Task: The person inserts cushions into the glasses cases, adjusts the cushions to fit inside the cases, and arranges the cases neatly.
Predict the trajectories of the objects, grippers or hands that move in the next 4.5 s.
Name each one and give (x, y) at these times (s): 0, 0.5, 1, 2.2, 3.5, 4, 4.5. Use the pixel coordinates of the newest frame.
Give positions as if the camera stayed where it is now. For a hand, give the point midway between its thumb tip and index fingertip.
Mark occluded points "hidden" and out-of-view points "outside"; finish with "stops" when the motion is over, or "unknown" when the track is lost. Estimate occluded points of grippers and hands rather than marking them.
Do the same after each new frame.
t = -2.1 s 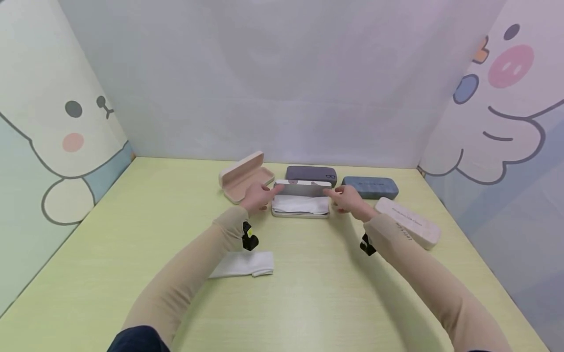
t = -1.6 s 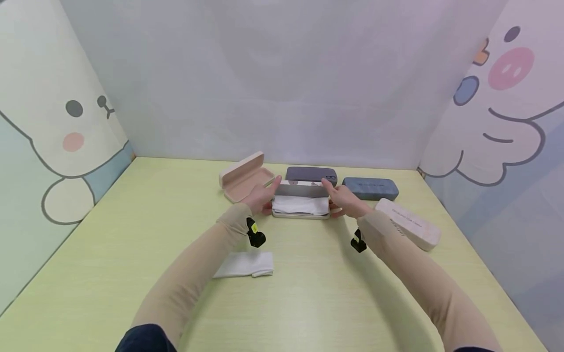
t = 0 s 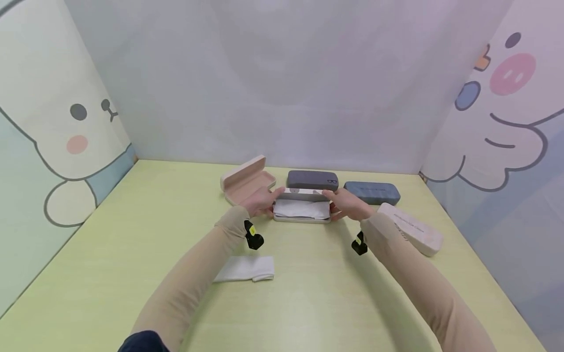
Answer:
left hand: (279, 192) (280, 198) (280, 198) (281, 201) stops

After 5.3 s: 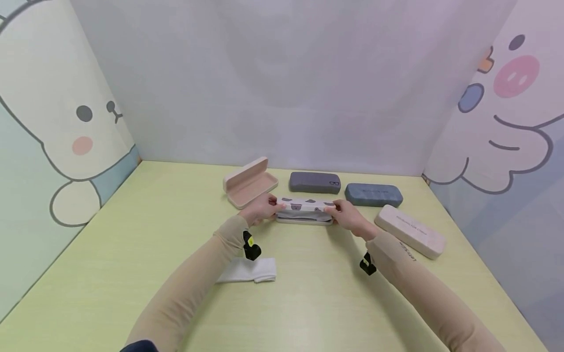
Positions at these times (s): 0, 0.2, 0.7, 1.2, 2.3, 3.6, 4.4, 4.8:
white bear-print glasses case: (305, 210) (305, 210) (305, 210) (306, 209) (273, 225) (214, 234) (195, 231) (182, 237)
left hand: (280, 204) (280, 204) (281, 206) (281, 210) (247, 226) (178, 235) (160, 234) (161, 222)
right hand: (328, 213) (328, 213) (330, 209) (328, 216) (293, 226) (233, 237) (216, 232) (222, 222)

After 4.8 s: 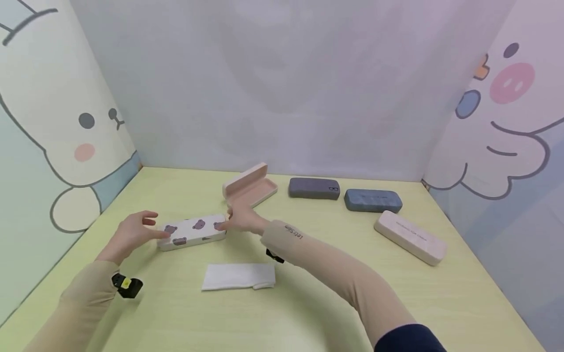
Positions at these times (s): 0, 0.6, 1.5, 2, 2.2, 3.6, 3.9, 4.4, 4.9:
pink hinged glasses case: (249, 189) (249, 189) (251, 190) (251, 190) (250, 191) (249, 195) (250, 198) (255, 204) (266, 208)
left hand: (161, 227) (196, 185) (225, 184) (227, 187) (226, 189) (230, 181) (232, 182) (240, 190) (247, 195)
right hand: (221, 227) (254, 186) (273, 164) (275, 171) (273, 172) (276, 178) (278, 184) (286, 189) (296, 194)

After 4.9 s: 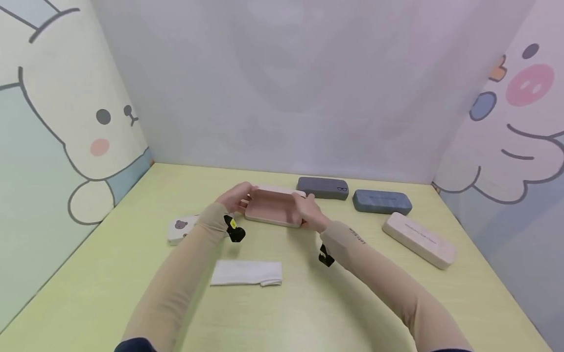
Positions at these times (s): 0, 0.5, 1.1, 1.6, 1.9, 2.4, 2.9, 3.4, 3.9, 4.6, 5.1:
pink hinged glasses case: (274, 206) (289, 208) (303, 207) (308, 207) stops
left hand: (256, 193) (273, 193) (286, 193) (289, 193) (289, 192) (263, 180) (245, 182) (234, 220) (222, 251) (213, 268) (219, 269)
right hand: (304, 193) (320, 196) (332, 195) (337, 194) (332, 197) (333, 188) (320, 181) (290, 205) (279, 234) (276, 256) (276, 271)

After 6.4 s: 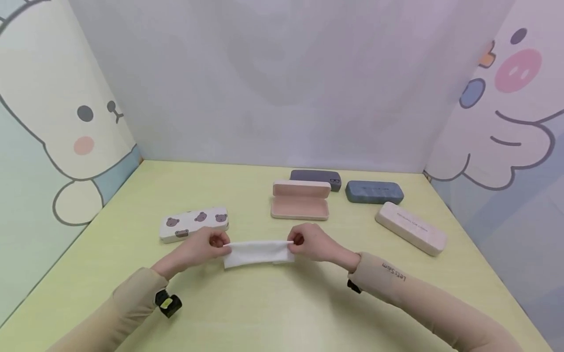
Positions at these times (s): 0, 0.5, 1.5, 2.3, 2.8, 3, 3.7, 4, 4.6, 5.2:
folded white cloth cushion: (258, 253) (282, 226) (301, 205) (301, 207) stops
left hand: (227, 253) (251, 226) (275, 201) (275, 202) (276, 202) (276, 202) (274, 201) (274, 199) (273, 189) (275, 192)
right hand: (290, 250) (312, 224) (328, 203) (326, 206) (327, 205) (327, 206) (329, 203) (330, 203) (328, 188) (327, 189)

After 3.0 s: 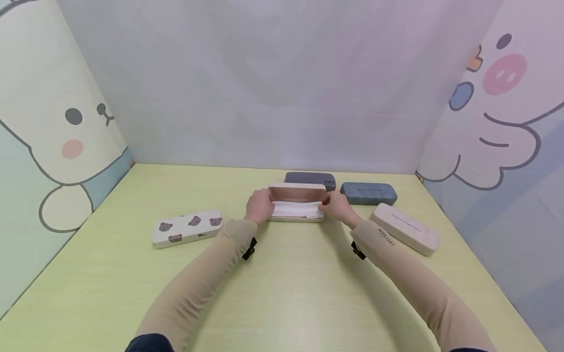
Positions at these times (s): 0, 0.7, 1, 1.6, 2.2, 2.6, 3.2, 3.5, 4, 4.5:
left hand: (271, 205) (270, 204) (269, 201) (269, 192) (271, 194) (270, 195) stops
right hand: (322, 208) (325, 205) (325, 205) (323, 190) (322, 191) (321, 193) (320, 194) (321, 195) (321, 196) (320, 200)

